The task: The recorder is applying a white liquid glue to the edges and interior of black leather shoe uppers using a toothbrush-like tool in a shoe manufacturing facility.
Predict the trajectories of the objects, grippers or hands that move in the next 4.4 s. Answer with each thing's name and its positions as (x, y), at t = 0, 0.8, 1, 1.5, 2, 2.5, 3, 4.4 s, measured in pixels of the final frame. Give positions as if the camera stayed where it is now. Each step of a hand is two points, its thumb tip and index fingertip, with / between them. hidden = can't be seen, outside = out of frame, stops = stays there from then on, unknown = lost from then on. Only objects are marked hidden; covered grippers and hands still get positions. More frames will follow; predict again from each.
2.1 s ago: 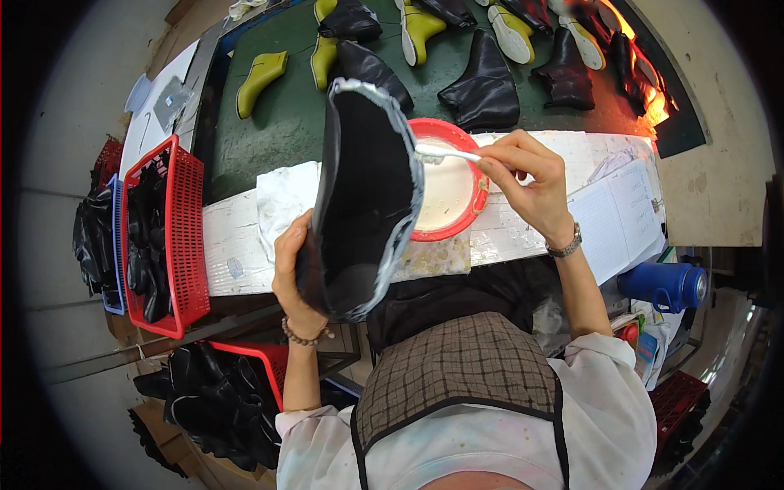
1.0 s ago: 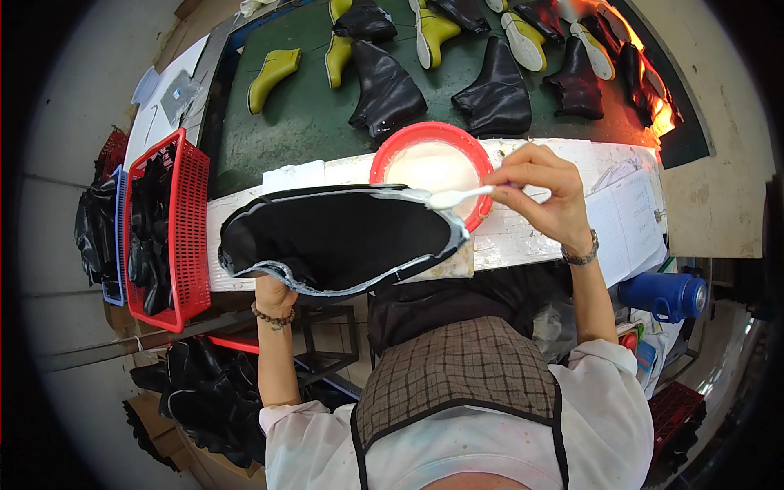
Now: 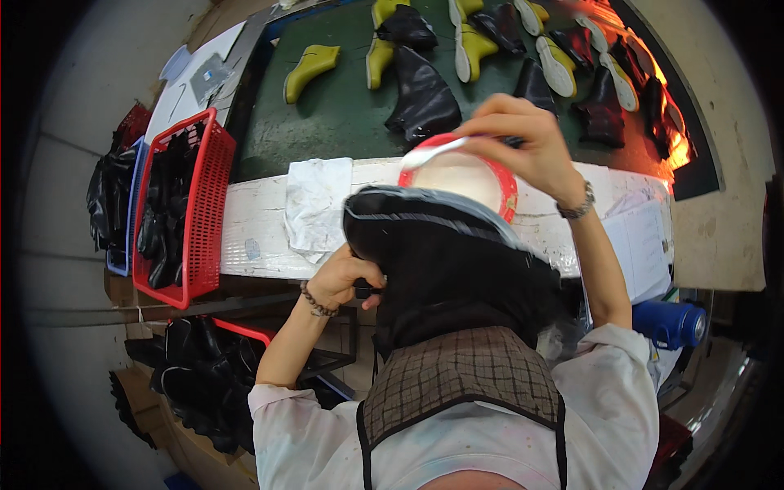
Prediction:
white and purple toothbrush: (446, 146) (549, 157) (545, 154) (543, 155) (548, 154) (550, 152) (563, 157) (488, 98)
black leather shoe upper: (447, 263) (320, 71) (338, 53) (357, 51) stops
left hand: (376, 282)/(400, 250) (324, 102)/(324, 100) (337, 89)/(333, 89) (436, 135)/(412, 99) (408, 151)/(391, 99) (285, 239)/(241, 236) (168, 238)/(176, 235) (231, 231)/(225, 210)
right hand: (478, 147)/(471, 134) (548, 174)/(540, 180) (546, 174)/(542, 170) (543, 176)/(540, 170) (546, 175)/(542, 169) (550, 171)/(545, 167) (557, 173)/(553, 169) (483, 126)/(491, 117)

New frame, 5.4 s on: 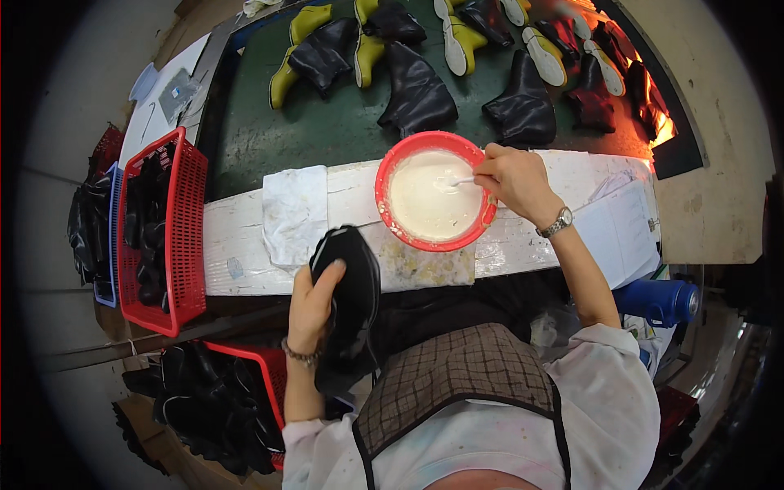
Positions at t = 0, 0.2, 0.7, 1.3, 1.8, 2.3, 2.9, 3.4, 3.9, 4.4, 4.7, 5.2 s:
white and purple toothbrush: (470, 180) (484, 183) (465, 193) (507, 193) (519, 203) (519, 203) (483, 192) (484, 153) (487, 165) (458, 243) (477, 185) (443, 187)
black leather shoe upper: (348, 300) (360, 273) (387, 267) (339, 189) (361, 142) (370, 170) (343, 188) (401, 218) (390, 183) (360, 139) (316, 170) (352, 250)
left hand: (342, 271)/(352, 258) (375, 243)/(370, 235) (411, 228)/(404, 212) (298, 156)/(297, 131) (314, 107)/(303, 73) (396, 244)/(339, 178) (361, 261)/(309, 204) (385, 294)/(362, 228) (392, 260)/(348, 200) (385, 211)/(327, 161) (324, 255)/(307, 223) (292, 299)/(290, 240)
right hand: (481, 176)/(482, 169) (496, 186)/(497, 175) (480, 199)/(476, 185) (516, 198)/(512, 185) (367, 245)/(379, 205) (401, 242)/(398, 222) (497, 192)/(494, 185) (502, 166)/(504, 152) (504, 187)/(505, 169) (482, 245)/(483, 222) (492, 193)/(493, 186) (474, 185)/(469, 169)

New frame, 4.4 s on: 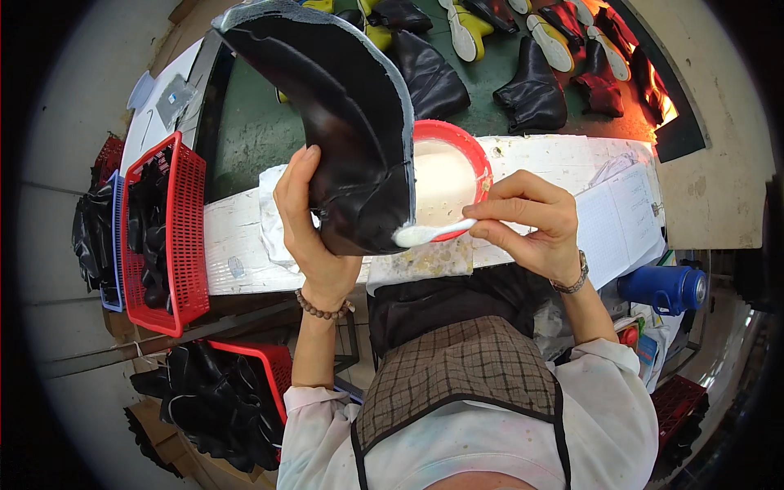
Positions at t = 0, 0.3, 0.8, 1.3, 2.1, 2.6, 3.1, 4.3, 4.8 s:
white and purple toothbrush: (448, 229) (470, 170) (431, 173) (415, 171) (407, 101) (419, 167) (426, 162) (428, 162) (532, 134)
black leather shoe upper: (343, 129) (306, 164) (347, 242) (354, 254) (352, 228) (366, 250) (369, 247) (376, 249) (329, 105)
left hand: (373, 199)/(309, 152) (318, 247)/(300, 216) (288, 293)/(285, 234) (289, 289)/(275, 219) (310, 304)/(332, 253) (303, 323)/(317, 246) (310, 317)/(330, 262) (314, 318)/(335, 250) (312, 157)/(307, 135)
right hand: (474, 231)/(474, 206) (486, 178)/(487, 170) (464, 169)/(458, 152) (444, 171)/(438, 156) (414, 204)/(431, 106) (444, 170)/(432, 149) (452, 163)/(441, 143) (448, 155)/(439, 137) (531, 150)/(523, 154)

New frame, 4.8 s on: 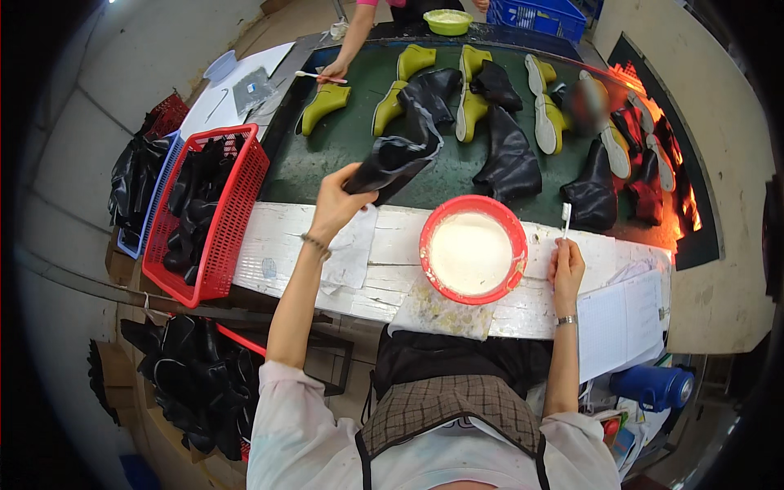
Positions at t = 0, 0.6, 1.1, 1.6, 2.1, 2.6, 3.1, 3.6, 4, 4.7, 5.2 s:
white and purple toothbrush: (566, 227) (580, 255) (585, 247) (517, 241) (504, 260) (540, 258) (523, 247) (516, 273) (503, 273) (493, 258) (492, 247)
black leather shoe upper: (401, 157) (418, 169) stops
black leather shoe upper: hidden hidden (180, 201) (347, 242) (357, 249) (365, 282) (451, 346) (420, 320) (422, 300) (413, 323) (403, 215)
left hand: (373, 199)/(374, 177) (254, 163)/(246, 141) (172, 218)/(160, 218) (304, 291)/(318, 262) (391, 249)/(353, 203) (372, 245)/(387, 256) (478, 321)/(498, 312) (441, 310)/(438, 302) (432, 277)/(430, 273) (432, 310)/(435, 301) (398, 192)/(403, 161)
right hand: (561, 242)/(554, 243) (549, 291)/(587, 257) (576, 260)/(590, 254) (536, 243)/(536, 237) (519, 267)/(522, 263) (545, 271)/(548, 264) (497, 290)/(502, 263) (525, 279)/(523, 264) (513, 283)/(515, 266) (511, 262)/(509, 247) (442, 292)/(452, 229)

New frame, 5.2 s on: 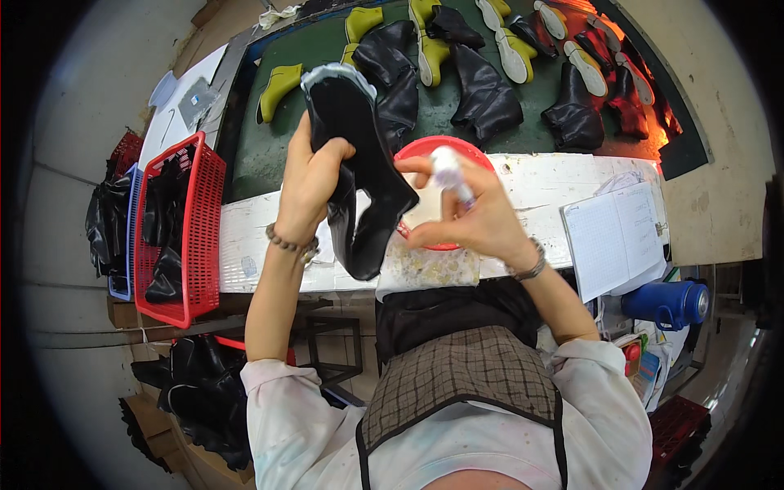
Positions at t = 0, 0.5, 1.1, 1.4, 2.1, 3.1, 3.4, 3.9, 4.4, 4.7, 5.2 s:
white and purple toothbrush: (454, 179) (415, 210) (481, 189) (490, 178) (508, 152) (476, 198) (470, 185) (480, 182) (481, 177) (464, 186) (460, 180)
black leather shoe upper: (358, 171) (364, 131) (372, 189) (392, 208) (411, 204) (374, 168) (365, 149) (332, 171) (347, 240) (357, 243) (368, 243)
left hand: (345, 149)/(346, 117) (376, 180)/(317, 101) (380, 272)/(318, 174) (386, 300)/(342, 191) (392, 286)/(372, 192) (401, 252)/(319, 157) (400, 226)/(306, 136) (337, 259)/(314, 185) (281, 302)/(326, 239) (266, 302)/(310, 246) (273, 288)/(329, 228)
right hand: (412, 239)/(407, 171) (416, 217)/(398, 180) (490, 189)/(489, 180) (500, 182)/(498, 172) (508, 170)/(508, 148) (492, 196)/(489, 183) (492, 186)/(493, 169) (490, 186)/(493, 184) (492, 182)/(491, 170) (484, 187)/(482, 172) (481, 181)/(480, 167)

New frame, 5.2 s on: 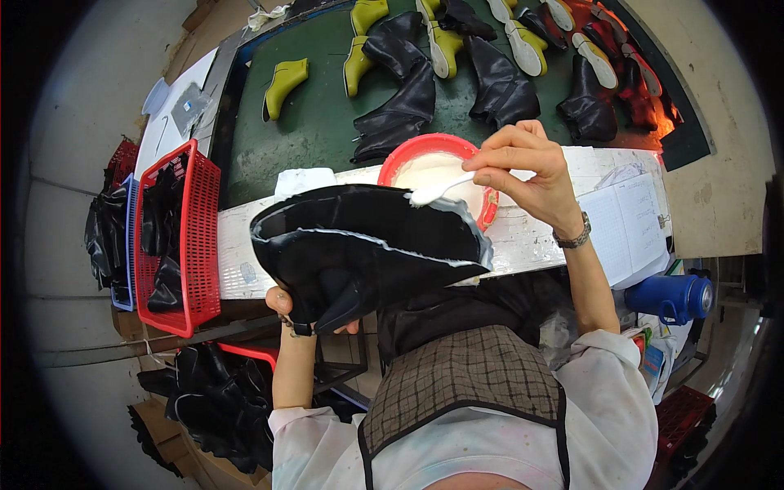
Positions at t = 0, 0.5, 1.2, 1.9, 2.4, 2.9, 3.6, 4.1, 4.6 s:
white and purple toothbrush: (454, 183) (395, 195) (521, 148) (519, 151) (518, 148) (520, 146) (541, 148) (522, 144) (412, 153)
black leather shoe upper: (361, 251) (421, 281) (317, 110) (329, 116) stops
black leather shoe upper: hidden hidden hidden (174, 185) (215, 193) (260, 226) (253, 221) stops
black leather shoe upper: hidden hidden (163, 290) (163, 290) (163, 290) (163, 290) (174, 284) (143, 280) (356, 276)
left hand: (268, 299)/(321, 237) (314, 304)/(373, 245) (324, 144)/(310, 116) (170, 191)/(164, 188) (205, 246)/(195, 236) (254, 264)/(240, 251) (173, 265)/(157, 283) (142, 280)/(136, 300) (360, 282)/(383, 309)
right hand: (476, 183)/(474, 168) (422, 188)/(416, 173) (526, 166)/(521, 163) (519, 171)/(515, 166) (518, 174)/(516, 164) (519, 173)/(518, 161) (533, 163)/(537, 184) (520, 165)/(514, 174) (410, 223)/(394, 174)

